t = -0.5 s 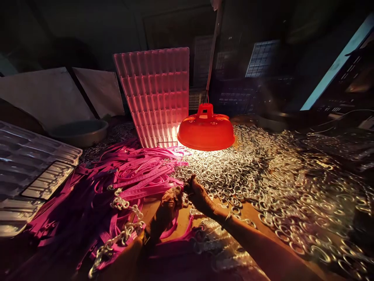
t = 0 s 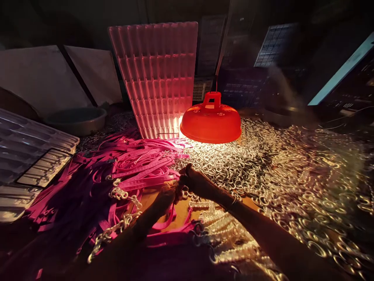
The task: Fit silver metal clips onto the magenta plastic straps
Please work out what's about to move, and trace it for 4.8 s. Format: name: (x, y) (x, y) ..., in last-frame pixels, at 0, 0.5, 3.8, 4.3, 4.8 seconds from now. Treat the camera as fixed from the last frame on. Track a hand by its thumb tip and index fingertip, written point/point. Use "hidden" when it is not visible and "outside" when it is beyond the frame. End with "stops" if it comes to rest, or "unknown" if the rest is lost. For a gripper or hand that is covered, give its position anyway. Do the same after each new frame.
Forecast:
magenta plastic strap: (172, 209) (172, 270) (184, 189) (178, 195) (171, 201)
silver metal clip: (182, 181) (197, 239) (181, 195) (180, 193) (179, 192)
left hand: (183, 182)/(179, 191) (200, 246)/(196, 264) (175, 197)/(181, 185) unknown
right hand: (181, 177)/(182, 177) (211, 272)/(199, 251) (215, 183)/(214, 180) (201, 154)/(199, 152) unknown

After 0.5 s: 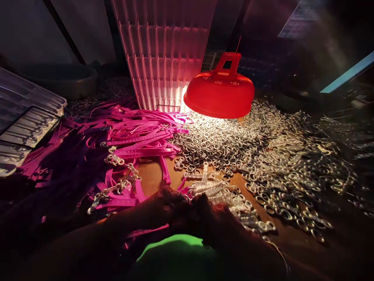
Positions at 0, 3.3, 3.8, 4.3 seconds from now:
magenta plastic strap: (167, 222) (181, 160) (174, 165) (168, 170)
silver metal clip: (191, 201) (177, 166) (176, 164) (176, 162)
left hand: (195, 206)/(188, 219) (172, 167)/(179, 156) unknown
right hand: (201, 225)/(191, 210) (214, 156)/(212, 154) (202, 129)/(200, 127) unknown

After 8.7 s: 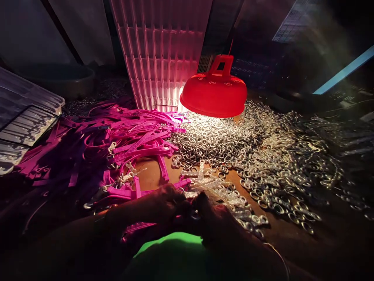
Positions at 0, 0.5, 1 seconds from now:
magenta plastic strap: (175, 219) (187, 208) (183, 227)
left hand: (195, 208)/(184, 217) (192, 204)/(185, 221) (187, 226)/(177, 248)
right hand: (195, 215)/(191, 214) (194, 234)/(184, 209) unknown

